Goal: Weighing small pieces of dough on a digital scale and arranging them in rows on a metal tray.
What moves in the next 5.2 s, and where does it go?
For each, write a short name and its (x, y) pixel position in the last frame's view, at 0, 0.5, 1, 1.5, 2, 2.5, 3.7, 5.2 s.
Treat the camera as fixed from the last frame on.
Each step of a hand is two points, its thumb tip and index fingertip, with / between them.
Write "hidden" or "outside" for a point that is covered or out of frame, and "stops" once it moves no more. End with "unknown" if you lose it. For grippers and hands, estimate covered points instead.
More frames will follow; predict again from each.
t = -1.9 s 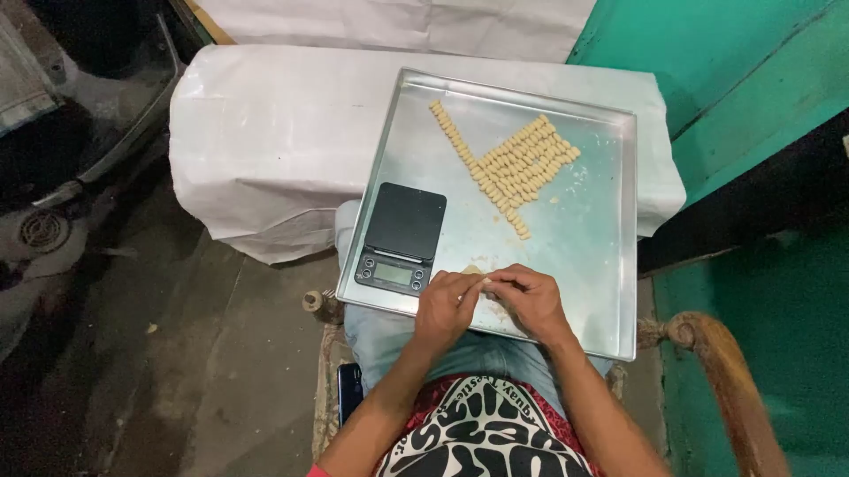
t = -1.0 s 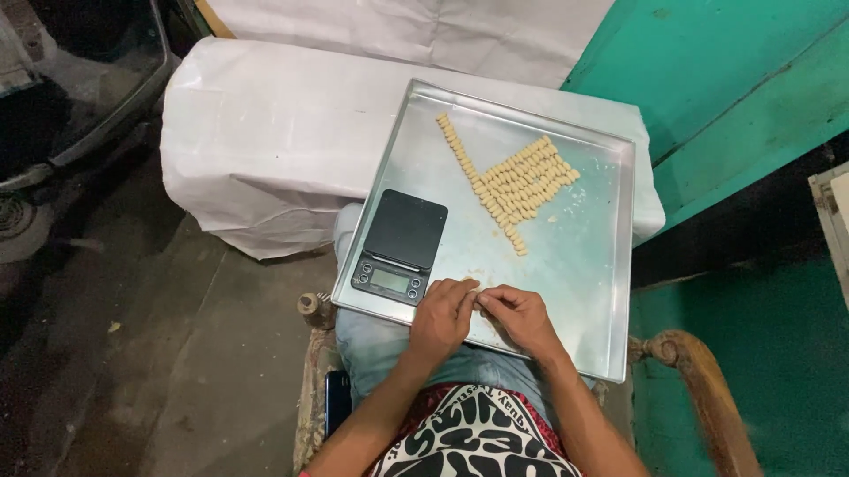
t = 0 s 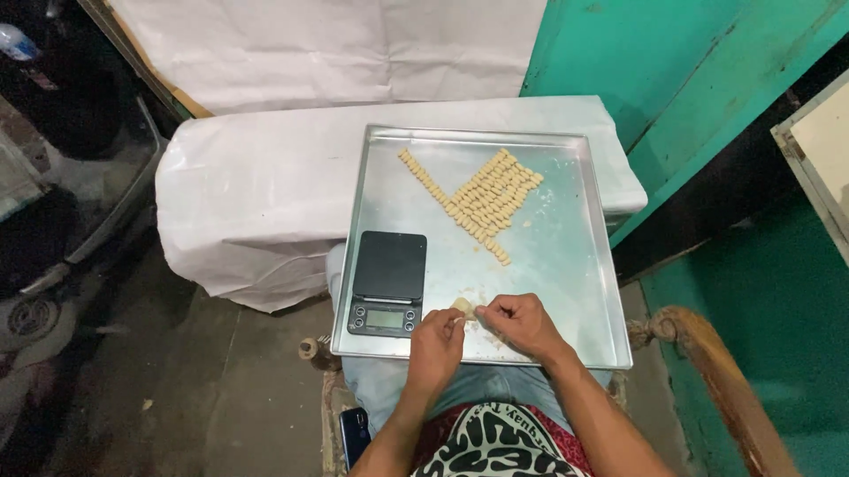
small dough piece: (468, 317) (472, 325) (398, 277) (399, 279) (399, 279) (400, 277) (472, 320) (469, 318)
left hand: (461, 322)/(463, 316) (471, 326)/(472, 323) (401, 277)/(395, 270) (463, 323)/(466, 308) (483, 320)/(481, 302) (392, 283)/(397, 275) (467, 318)/(467, 313) (472, 316)/(474, 314)
right hand: (481, 312)/(486, 326) (495, 305)/(497, 321) (491, 302)/(487, 300) (484, 322)/(482, 313) (483, 308)/(477, 308) (490, 298)/(482, 299) (475, 327)/(472, 307) (471, 327)/(469, 308)

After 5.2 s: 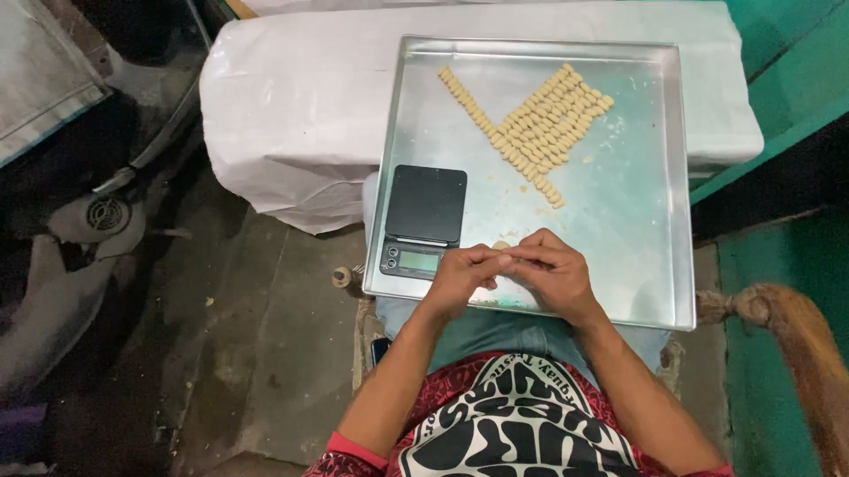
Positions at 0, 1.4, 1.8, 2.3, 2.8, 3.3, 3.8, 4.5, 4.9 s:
small dough piece: (505, 258) (567, 209) (565, 219) (565, 222) (567, 221) (576, 222) (585, 219) (578, 213) (564, 208)
right hand: (506, 268)/(507, 249) (572, 220)/(569, 209) (570, 221)/(569, 214) (566, 228)/(565, 222) (569, 227)/(568, 219) (573, 225)/(573, 225) (576, 224)/(579, 216) (573, 221)/(575, 209) (570, 213)/(567, 200)

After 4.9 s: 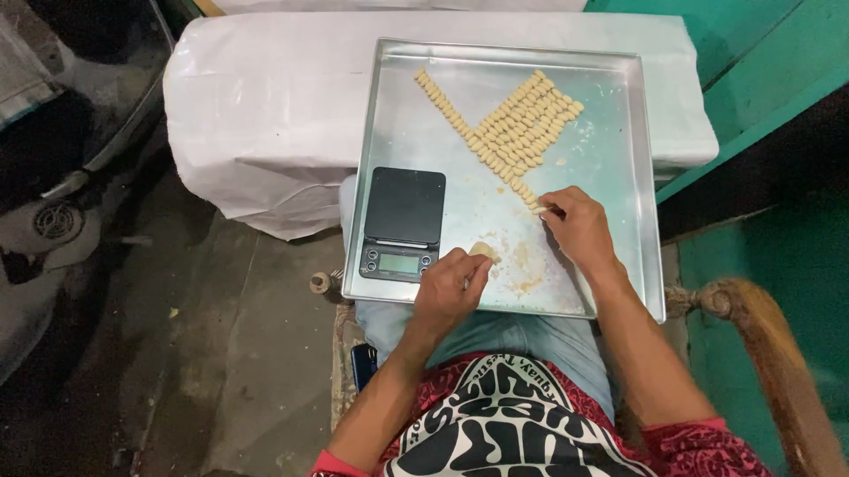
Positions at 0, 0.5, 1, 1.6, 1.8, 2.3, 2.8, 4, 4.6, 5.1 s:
left hand: (490, 265)/(487, 264) (484, 262)/(489, 242) (485, 261)/(486, 240) (493, 266)/(498, 247) (487, 263)/(491, 246) (492, 261)/(487, 241) (491, 260)/(490, 250) stops
right hand: (546, 214)/(542, 201) (544, 218)/(545, 204) (497, 263)/(496, 251) (493, 273)/(495, 259) (496, 265)/(493, 254) (498, 261)/(500, 246) (498, 259)/(496, 249) (504, 262)/(501, 255) (502, 265)/(499, 256) (500, 268)/(498, 255)

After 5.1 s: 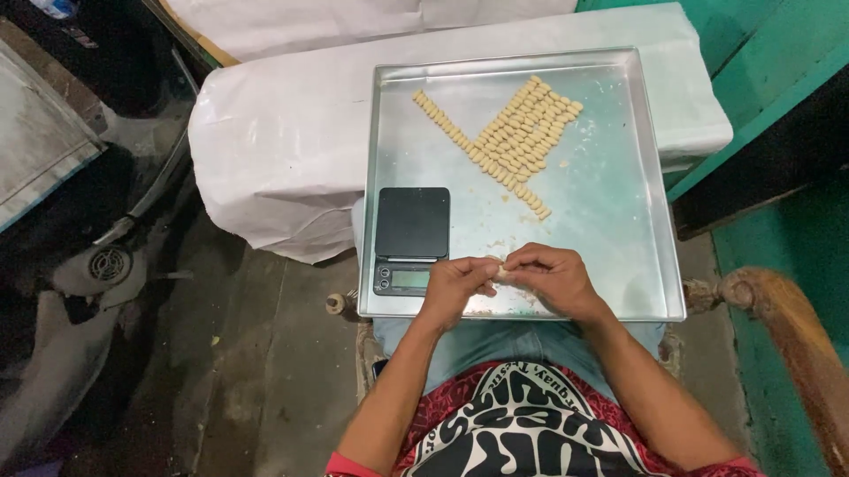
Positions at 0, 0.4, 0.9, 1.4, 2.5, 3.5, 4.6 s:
small dough piece: (501, 269) (504, 271) (509, 263) (515, 255) (525, 238) (537, 236) (546, 220)
left hand: (495, 268)/(498, 262) (502, 275)/(503, 267) (504, 279)/(505, 290) (499, 266)/(507, 291) (500, 265)/(505, 278) stops
right hand: (507, 276)/(504, 263) (507, 279)/(503, 263) (499, 281)/(487, 263) (513, 258)/(499, 250) (529, 241)/(522, 234) (534, 242)/(537, 226) (554, 223)/(548, 217)

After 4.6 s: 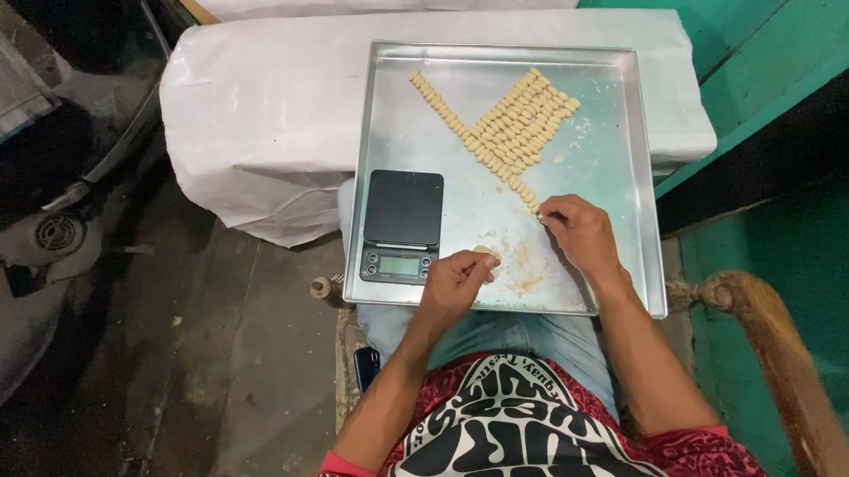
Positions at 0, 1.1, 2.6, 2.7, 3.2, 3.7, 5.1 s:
small dough piece: hidden hidden (506, 260) (506, 266) (502, 260) (457, 235) (484, 248)
left hand: (492, 258)/(499, 270) (490, 268)/(486, 244) (507, 270)/(509, 253) (507, 272)/(509, 257) (502, 266)/(501, 253) (465, 243)/(456, 232) (480, 252)/(477, 237)
right hand: (547, 218)/(542, 212) (502, 262)/(502, 244) (510, 263)/(512, 254) (509, 266)/(511, 258) (519, 251)/(515, 242) (540, 237)/(535, 229) (489, 253)/(489, 247)

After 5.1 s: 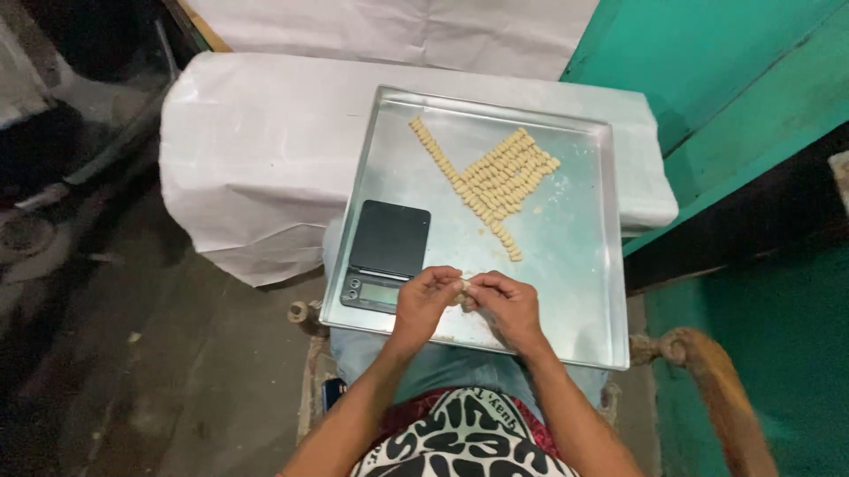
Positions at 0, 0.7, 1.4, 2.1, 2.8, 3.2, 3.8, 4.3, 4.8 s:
small dough piece: (464, 284) (470, 291) (473, 292) hidden hidden (487, 286) (524, 267) (546, 254) (521, 263)
left hand: (460, 287)/(459, 272) (470, 294)/(471, 282) (472, 298)/(477, 283) (469, 293)/(485, 299) (474, 305)/(485, 288) (469, 299)/(473, 272) (455, 288)/(464, 277) stops
right hand: (469, 289)/(470, 283) (477, 291)/(473, 290) (477, 293)/(471, 290) (490, 319)/(475, 317) (482, 297)/(476, 304) (498, 284)/(488, 282) (525, 271)/(526, 264) (548, 259)/(545, 248) (525, 265)/(523, 256)

